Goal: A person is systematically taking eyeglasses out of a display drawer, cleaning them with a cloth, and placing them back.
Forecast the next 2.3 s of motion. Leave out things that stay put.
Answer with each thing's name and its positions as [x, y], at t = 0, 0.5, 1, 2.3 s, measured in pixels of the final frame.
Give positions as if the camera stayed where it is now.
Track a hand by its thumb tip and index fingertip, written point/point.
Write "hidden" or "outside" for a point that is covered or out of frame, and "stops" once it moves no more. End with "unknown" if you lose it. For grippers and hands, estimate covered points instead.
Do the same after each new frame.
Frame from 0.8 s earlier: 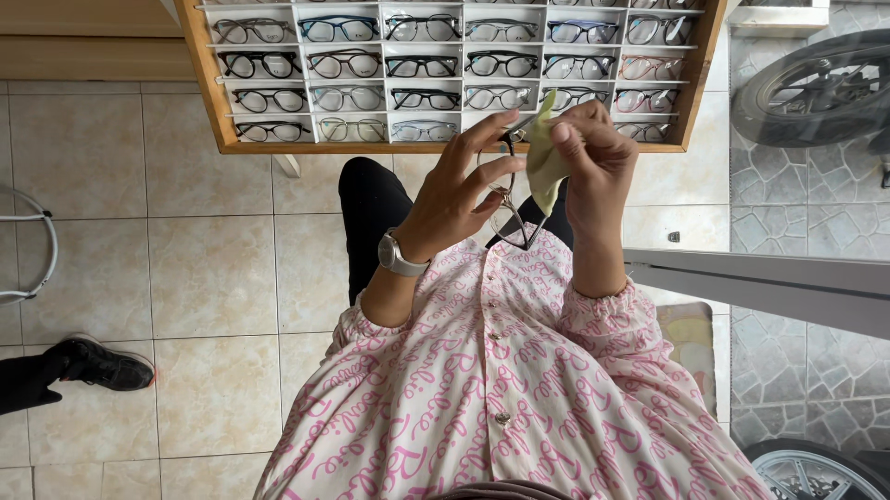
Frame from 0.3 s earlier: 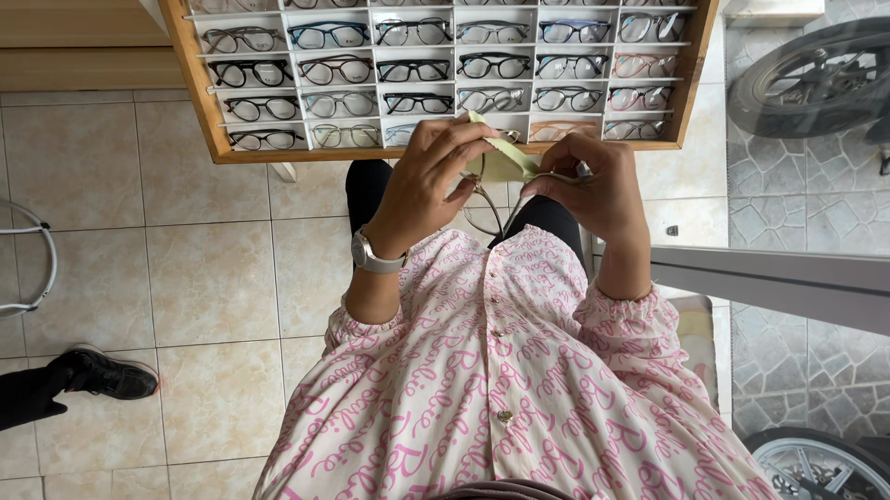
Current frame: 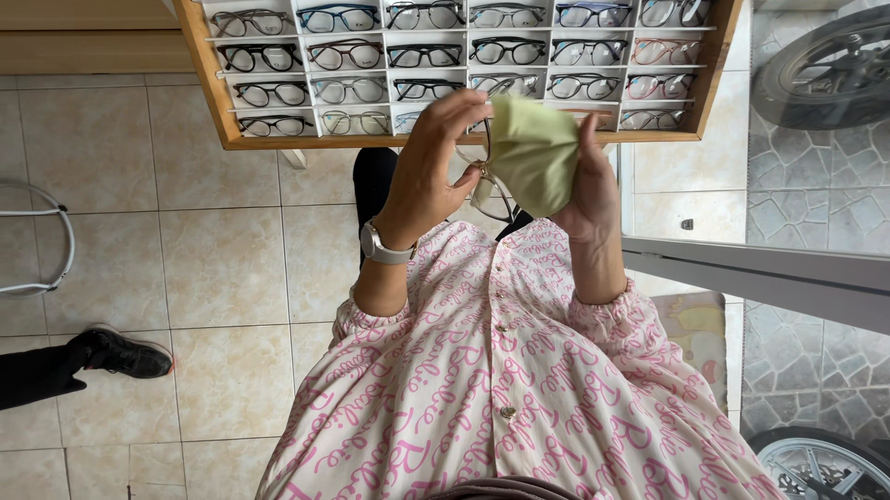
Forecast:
thin-rimmed eyeglasses with black arms: [489, 172] [513, 150] [472, 146] [473, 165]
light green cleaning cloth: [534, 150] [522, 136] [489, 166] [515, 113]
left hand: [479, 164]/[487, 119] [507, 167]/[519, 162] [487, 160]/[428, 104] [483, 185]/[469, 166]
right hand: [596, 124]/[527, 120] [522, 143]/[518, 168] [494, 181]/[499, 191] [546, 123]/[525, 116]

